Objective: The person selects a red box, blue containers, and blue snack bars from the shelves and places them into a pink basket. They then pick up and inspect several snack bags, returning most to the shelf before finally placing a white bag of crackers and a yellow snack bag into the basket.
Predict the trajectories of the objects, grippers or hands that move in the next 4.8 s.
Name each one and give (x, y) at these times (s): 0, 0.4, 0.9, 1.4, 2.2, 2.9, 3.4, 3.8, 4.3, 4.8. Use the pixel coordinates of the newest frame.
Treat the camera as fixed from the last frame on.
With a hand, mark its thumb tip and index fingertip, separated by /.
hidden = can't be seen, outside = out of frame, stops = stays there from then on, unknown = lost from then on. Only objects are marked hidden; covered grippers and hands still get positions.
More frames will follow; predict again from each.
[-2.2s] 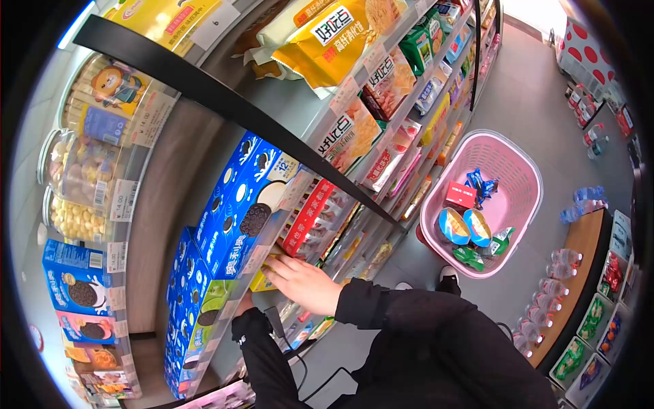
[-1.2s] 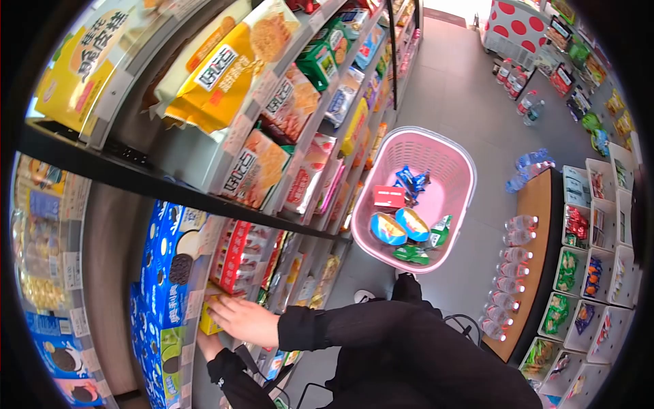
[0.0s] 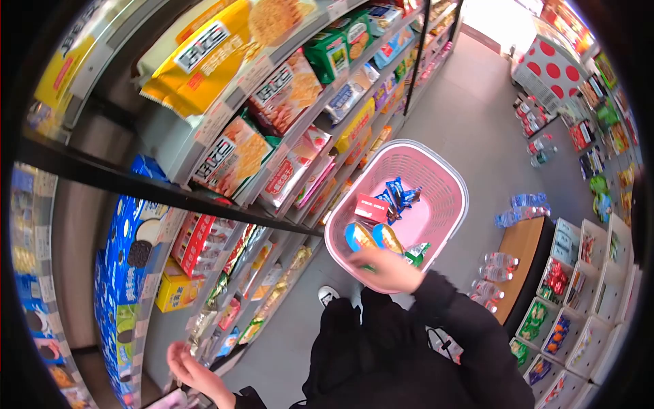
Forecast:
red snack box: (371, 209) (371, 209) (371, 209) (364, 208) (296, 336) (165, 358) (161, 331) hidden hidden hidden
left hand: (181, 353)/(176, 343) (328, 314)/(328, 301) (323, 320)/(322, 308) (316, 321)/(315, 307) (301, 361)/(271, 324) (181, 371)/(159, 358) (168, 337)/(160, 326) (164, 315)/(160, 305) (160, 326)/(150, 309) (228, 333)/(230, 324)
right hand: (360, 275)/(352, 261) (392, 239)/(397, 231) (396, 239)/(400, 236) (372, 220)/(376, 202) (326, 347)/(305, 312) (176, 371)/(159, 352) (168, 340)/(158, 318) (167, 324)/(156, 304) (171, 324)/(158, 306) (318, 292)/(311, 281)

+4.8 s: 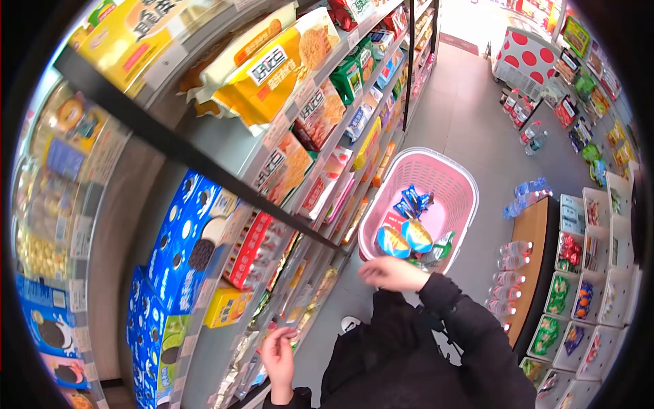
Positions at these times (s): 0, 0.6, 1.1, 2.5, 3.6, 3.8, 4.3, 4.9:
red snack box: (394, 221) (394, 221) (386, 224) (419, 188) (214, 367) (200, 362) (208, 336) (210, 332)
left hand: (285, 338)/(287, 329) (344, 277)/(346, 268) (338, 286)/(339, 278) (352, 283)/(348, 271) (232, 380)/(211, 370) (212, 368)/(197, 357) (212, 339)/(207, 330) (207, 332)/(204, 324)
right hand: (371, 281)/(363, 273) (401, 220)/(404, 212) (388, 214)/(391, 214) (433, 191)/(434, 176) (251, 382)/(228, 360) (228, 370)/(208, 347) (226, 354)/(217, 327) (227, 347)/(215, 322)

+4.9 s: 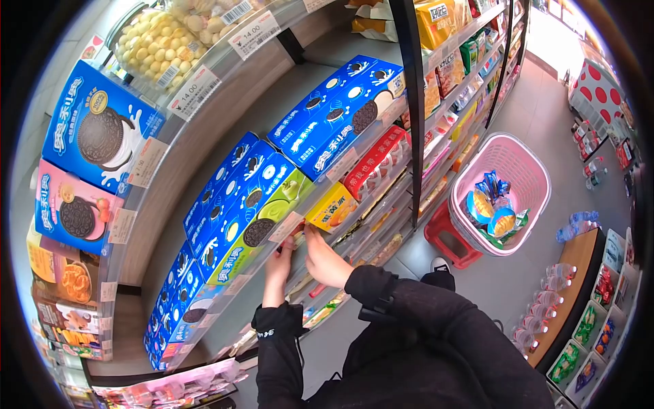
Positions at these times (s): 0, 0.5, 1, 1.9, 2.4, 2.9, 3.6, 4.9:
red snack box: hidden hidden hidden (491, 214) (492, 216) (486, 220) (514, 178) (288, 254)
blue snack cup with yellow-printed lid: (502, 222) (502, 222) (502, 222) (490, 188) (483, 204) stops
left hand: (292, 237)/(286, 230) (291, 254)/(272, 240) (412, 234)/(409, 220) (455, 212)/(453, 203) (449, 217)/(446, 209) (449, 225)/(445, 218) (454, 220)/(452, 211) (296, 270)/(277, 256)
right hand: (311, 256)/(308, 225) (349, 280)/(335, 258) (497, 181)/(496, 176) (495, 187)/(493, 181) (489, 210)/(494, 208) (484, 221)/(490, 218) (520, 184)/(521, 174) (319, 261)/(305, 228)

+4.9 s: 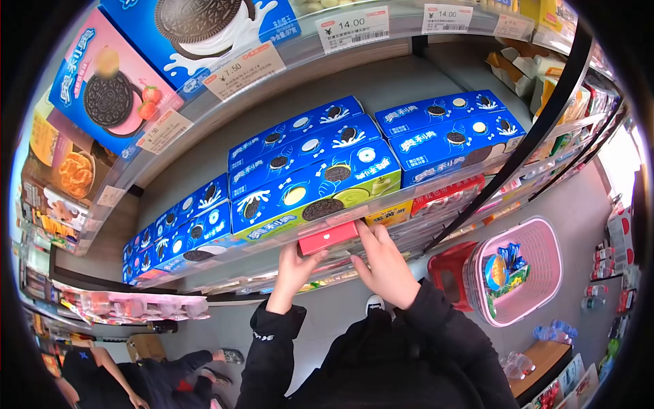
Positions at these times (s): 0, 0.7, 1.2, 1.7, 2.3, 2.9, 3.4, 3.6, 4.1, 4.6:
red snack box: (328, 237) (342, 230) stops
blue snack cup with yellow-printed lid: (496, 272) (496, 272) (496, 272) (492, 271) (515, 271) (335, 279) (263, 262) hidden hidden hidden
left hand: (325, 254)/(311, 230) (339, 242)/(334, 230) (348, 283)/(340, 263) (490, 265)/(494, 251) (497, 284)/(508, 253) (340, 312)/(320, 277) (254, 269)/(245, 247) (255, 247)/(247, 233) (239, 236)/(236, 230) (264, 246)/(258, 232)
right hand: (359, 261)/(363, 223) (362, 265)/(372, 228) (459, 277)/(459, 254) (500, 276)/(499, 274) (535, 267)/(529, 259) (373, 307)/(366, 268) (283, 271)/(289, 243) (279, 250)/(279, 229) (268, 225)/(275, 213) (291, 266)/(286, 239)

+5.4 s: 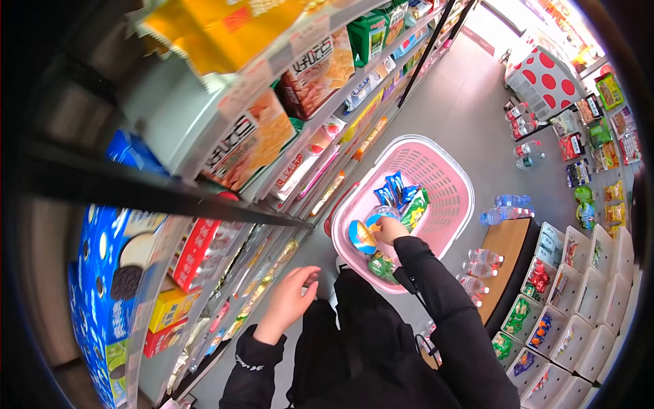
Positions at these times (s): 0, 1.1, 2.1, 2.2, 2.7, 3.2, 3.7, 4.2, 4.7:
blue snack cup with yellow-printed lid: (363, 237) (334, 316) (160, 373) (157, 367) (156, 346) (154, 353) hidden hidden hidden
left hand: (316, 285)/(318, 271) (326, 341)/(312, 294) (152, 392)/(143, 375) (149, 385)/(137, 370) (146, 354)/(140, 346) (147, 352)/(137, 343) (185, 388)/(174, 380) (322, 298)/(323, 281) (354, 273)/(356, 257)
right hand: (375, 233)/(379, 226) (361, 310)/(350, 307) (173, 385)/(155, 364) (169, 380)/(148, 356) (157, 366)/(144, 348) (162, 363)/(150, 348) (229, 399)/(215, 391) (387, 241)/(394, 244) (392, 235)/(389, 235)

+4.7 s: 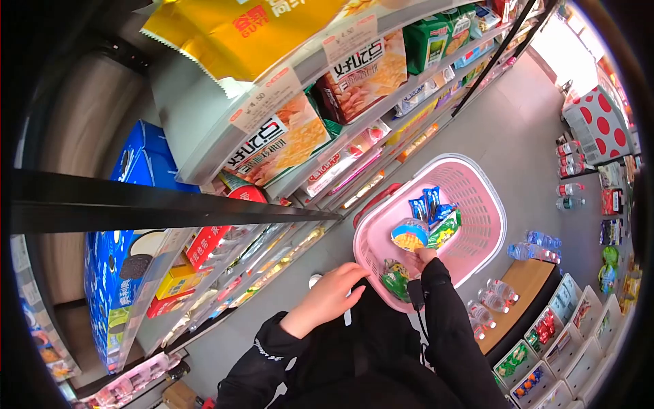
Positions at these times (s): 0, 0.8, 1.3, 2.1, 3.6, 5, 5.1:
blue snack cup with yellow-printed lid: (410, 235) (292, 348) (187, 355) (147, 334) (153, 322) stops
blue snack bar: hidden hidden hidden hidden hidden (451, 218) (437, 218)
left hand: (362, 290)/(369, 274) (285, 355)/(282, 322) (193, 377)/(176, 345) (148, 340)/(133, 322) (237, 337)/(231, 323) (362, 291)/(368, 278) (368, 293)/(371, 283)
right hand: (415, 250)/(412, 249) (300, 344)/(297, 338) (178, 364)/(169, 338) (162, 345)/(146, 319) (362, 276)/(360, 264) (456, 222)/(460, 215) (452, 234)/(454, 227)

